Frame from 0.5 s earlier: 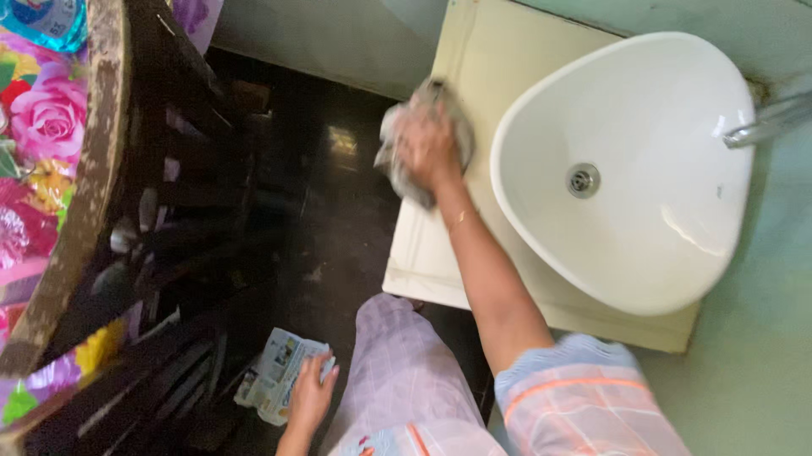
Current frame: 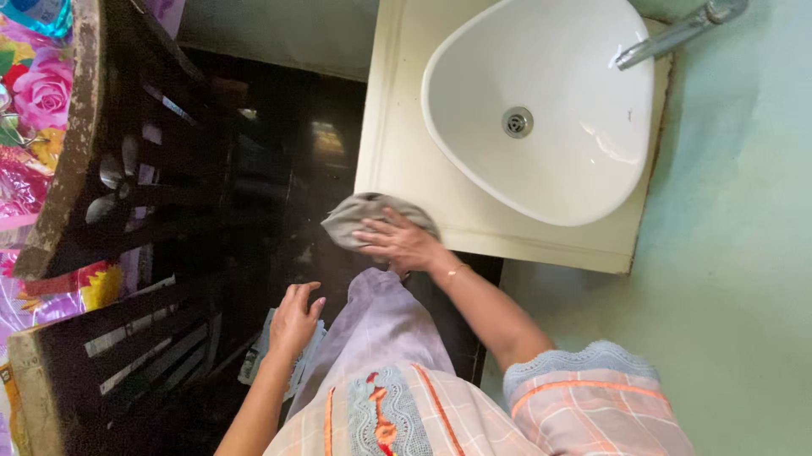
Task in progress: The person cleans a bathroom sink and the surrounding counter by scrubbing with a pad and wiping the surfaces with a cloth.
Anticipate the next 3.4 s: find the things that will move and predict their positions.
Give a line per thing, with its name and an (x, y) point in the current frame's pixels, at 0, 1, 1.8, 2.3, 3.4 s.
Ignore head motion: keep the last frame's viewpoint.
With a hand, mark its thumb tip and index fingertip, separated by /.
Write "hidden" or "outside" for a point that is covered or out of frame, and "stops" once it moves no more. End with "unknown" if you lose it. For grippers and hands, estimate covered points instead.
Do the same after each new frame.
grey cleaning cloth: (378, 224) (431, 19) (476, 236) (649, 106) (601, 301)
left hand: (323, 301)/(316, 286) (365, 175)/(339, 166) (353, 186)/(322, 179) (362, 182)/(336, 179) (367, 172)/(341, 166)
right hand: (389, 253)/(368, 248) outside (449, 240)/(454, 220) (628, 139)/(637, 130) (618, 276)/(623, 271)

